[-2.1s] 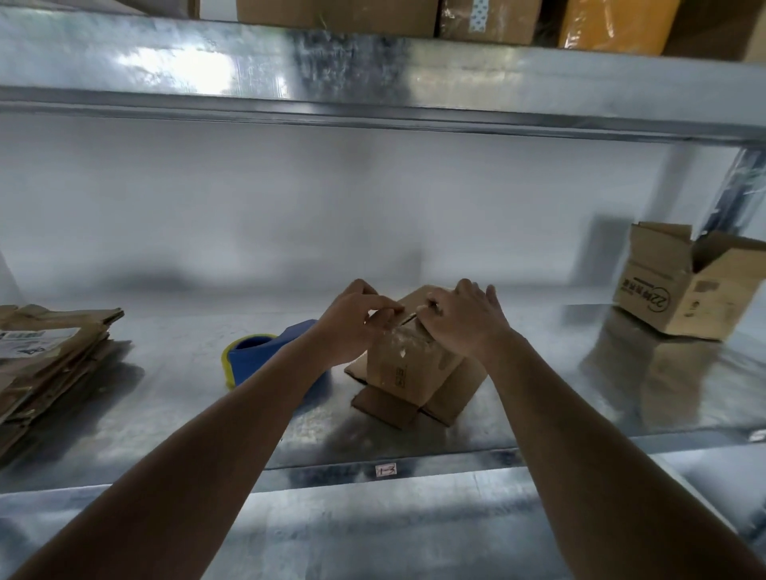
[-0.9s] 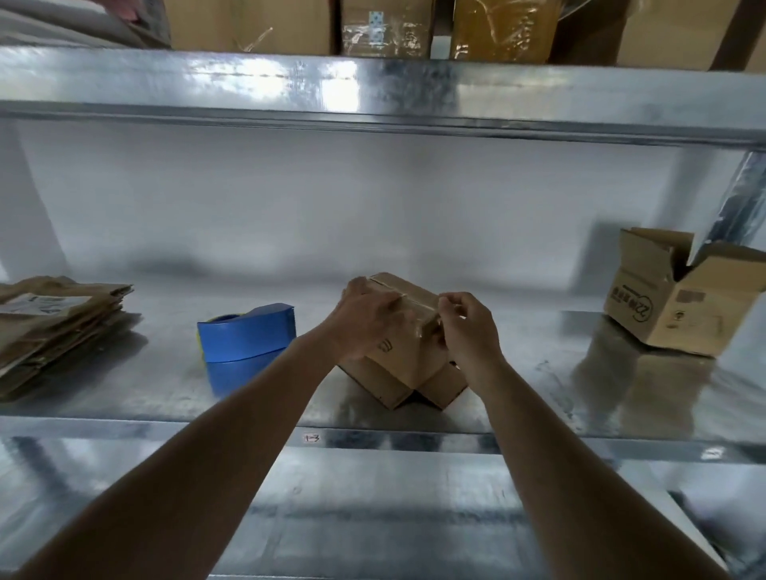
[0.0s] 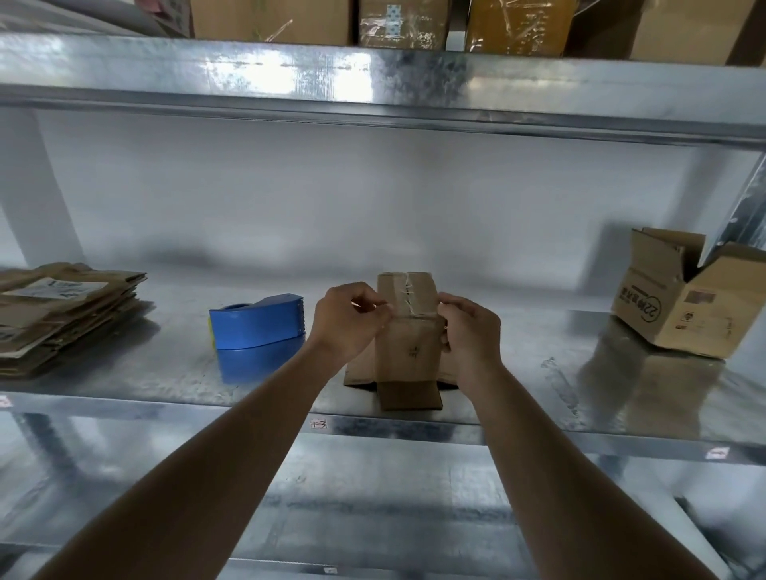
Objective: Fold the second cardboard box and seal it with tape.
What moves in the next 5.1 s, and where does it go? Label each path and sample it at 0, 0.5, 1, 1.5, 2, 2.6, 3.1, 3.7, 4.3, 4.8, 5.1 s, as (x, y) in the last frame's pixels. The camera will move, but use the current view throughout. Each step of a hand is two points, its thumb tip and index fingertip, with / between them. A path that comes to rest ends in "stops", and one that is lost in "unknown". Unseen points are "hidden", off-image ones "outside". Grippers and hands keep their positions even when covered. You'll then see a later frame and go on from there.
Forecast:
small narrow cardboard box: (407, 335) (407, 336) (409, 336) (409, 336) (409, 335) (409, 334) (408, 330) (410, 329) (418, 303) (421, 303) (414, 316)
left hand: (388, 307)/(387, 309) (370, 311)/(392, 305) (390, 328)/(401, 315) (383, 321)/(394, 309) (398, 325)/(399, 310) (379, 327)/(379, 307) (382, 320)/(374, 296) (376, 317)/(377, 296) (381, 357)/(385, 290) (371, 265)/(370, 252) (361, 256)/(364, 245)
right hand: (445, 308)/(437, 293) (432, 299)/(441, 292) (426, 325)/(429, 310) (439, 323)/(432, 308) (417, 324)/(426, 318) (443, 323)/(436, 309) (444, 317)/(448, 309) (444, 322)/(446, 314) (451, 324)/(448, 305) (455, 296)/(489, 259) (468, 302)/(481, 258)

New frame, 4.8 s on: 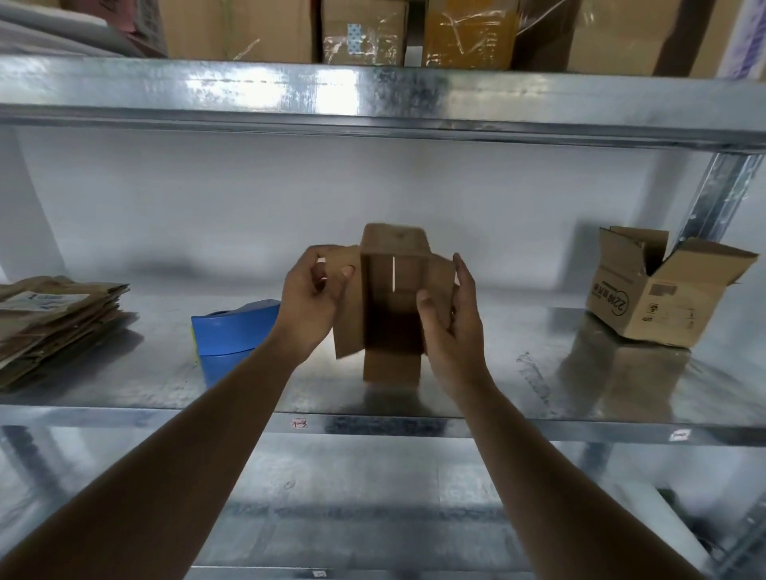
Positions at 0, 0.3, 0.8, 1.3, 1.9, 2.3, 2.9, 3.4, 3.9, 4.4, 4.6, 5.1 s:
small narrow cardboard box: (394, 301) (387, 314) (387, 313) (389, 320) (401, 332) (415, 341) (409, 332) (392, 324) (435, 308) (519, 306) (520, 308) (512, 308)
left hand: (345, 267)/(344, 255) (336, 259)/(338, 248) (372, 302)/(357, 269) (386, 321)/(364, 287) (384, 315)/(377, 296) (383, 324)/(369, 300) (396, 314)/(379, 290) (400, 314)/(370, 303) (440, 299)/(415, 270) (555, 290)/(521, 260) (575, 288)/(542, 267) (584, 284)/(548, 275)
right hand: (425, 294)/(456, 258) (439, 300)/(449, 257) (421, 300)/(422, 281) (379, 314)/(409, 280) (397, 285)/(413, 291) (407, 281)/(419, 268) (410, 287)/(421, 288) (427, 303)/(451, 281) (468, 288)/(488, 274) (585, 284)/(607, 264) (601, 281)/(622, 265) (610, 281)/(623, 268)

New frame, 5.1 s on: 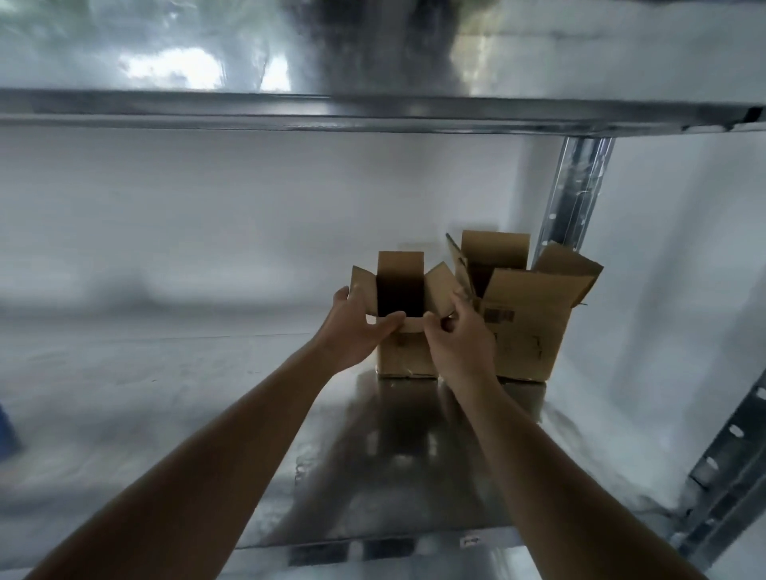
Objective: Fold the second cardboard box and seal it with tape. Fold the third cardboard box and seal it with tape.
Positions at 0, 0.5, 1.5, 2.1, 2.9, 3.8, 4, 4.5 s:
small narrow cardboard box: (406, 319) (423, 316) (419, 316) (408, 310) stops
left hand: (402, 314)/(373, 299) (425, 307)/(394, 291) (381, 320)/(363, 293) (207, 415)/(216, 356) outside outside outside outside
right hand: (428, 309)/(454, 288) (452, 304)/(466, 288) (444, 300)/(451, 307) (241, 402)/(280, 370) outside outside outside outside

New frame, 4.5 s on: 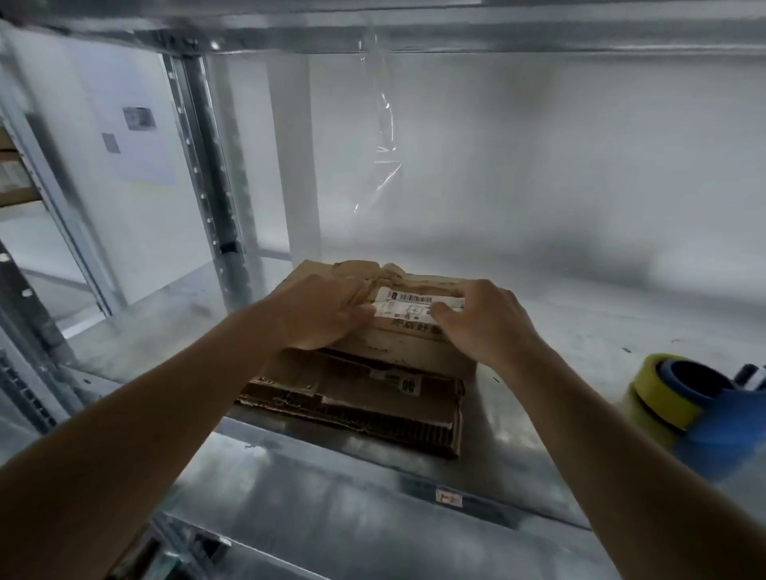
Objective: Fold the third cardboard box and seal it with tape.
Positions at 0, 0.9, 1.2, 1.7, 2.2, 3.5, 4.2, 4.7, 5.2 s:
cardboard box with white shipping label: (405, 317) (381, 323) (407, 333) (551, 383) outside outside outside outside outside
left hand: (376, 304)/(367, 298) (355, 288)/(358, 263) (382, 288)/(388, 263) (508, 332)/(513, 221) outside outside outside outside outside
right hand: (436, 302)/(445, 294) (397, 298)/(439, 286) (438, 304)/(491, 281) (653, 362)/outside outside outside outside outside outside

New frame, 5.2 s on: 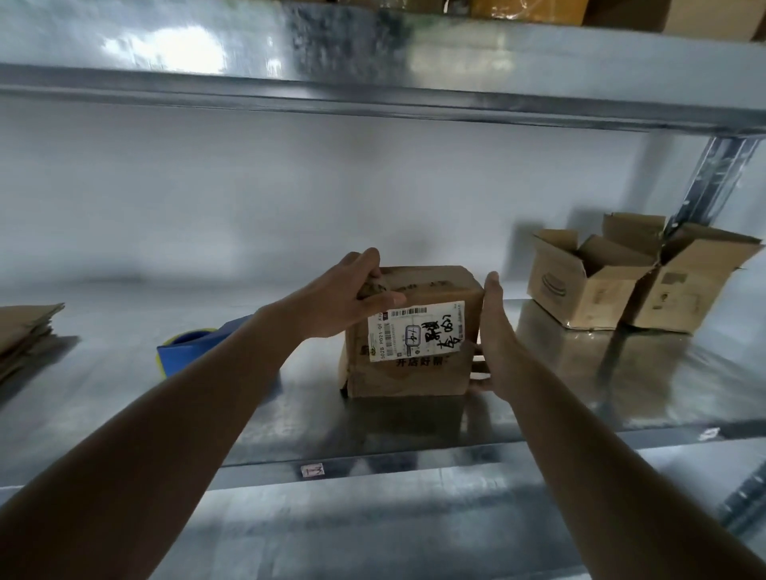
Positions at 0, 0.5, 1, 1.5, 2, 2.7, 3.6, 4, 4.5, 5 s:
cardboard box with white shipping label: (410, 331) (424, 340) (408, 337) (417, 345) (416, 350) (412, 348) (399, 352) (412, 353) (420, 349) (417, 348)
left hand: (402, 295)/(373, 286) (407, 299)/(381, 291) (394, 305)/(366, 295) (398, 320)/(404, 291) (407, 315)/(413, 295) (401, 337)/(411, 295) (385, 334)/(399, 299) (406, 337)/(411, 304) (423, 329)/(417, 298) (393, 310)/(398, 302)
right hand: (495, 278)/(447, 315) (486, 277)/(443, 327) (461, 294)/(451, 324) (501, 264)/(465, 296) (466, 295)/(447, 296) (471, 273)/(450, 329) (455, 303)/(439, 314) (466, 275)/(445, 297) (441, 292)/(427, 291) (426, 292)/(423, 302)

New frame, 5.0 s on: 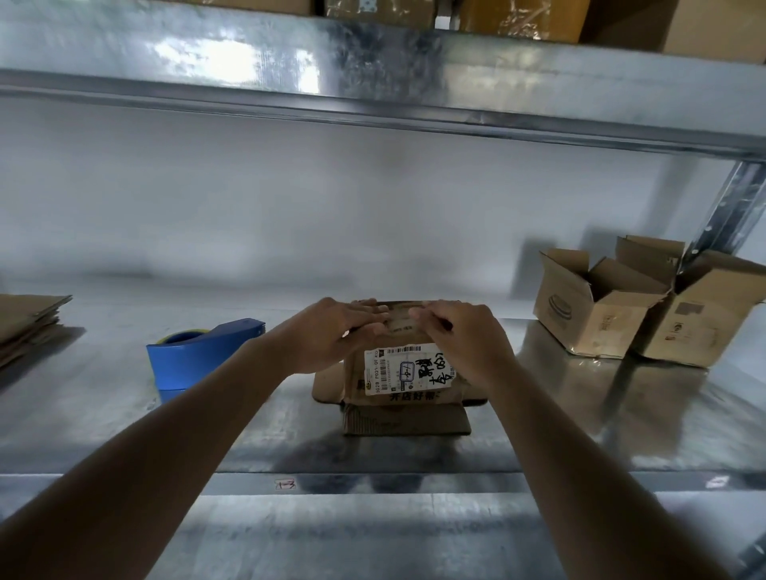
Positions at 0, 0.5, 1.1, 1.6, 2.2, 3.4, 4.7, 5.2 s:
cardboard box with white shipping label: (405, 365) (385, 362) (380, 363) (382, 362) (384, 361) stops
blue tape dispenser with yellowish tape roll: (203, 355) (203, 355) (209, 355) (252, 282) (319, 253) (351, 271) (332, 272) (329, 271)
left hand: (380, 324)/(389, 316) (331, 307)/(342, 282) (221, 367)/(207, 340) (254, 312)/(254, 279) (303, 292)/(319, 246) (336, 300)/(353, 266) (337, 246)/(341, 243) (336, 246)/(336, 245)
right hand: (417, 308)/(416, 317) (401, 307)/(404, 331) (399, 312)/(398, 320) (389, 311)/(394, 307) (383, 310)/(392, 282) (409, 287)/(405, 293) (452, 289)/(450, 293) (461, 290)/(466, 293)

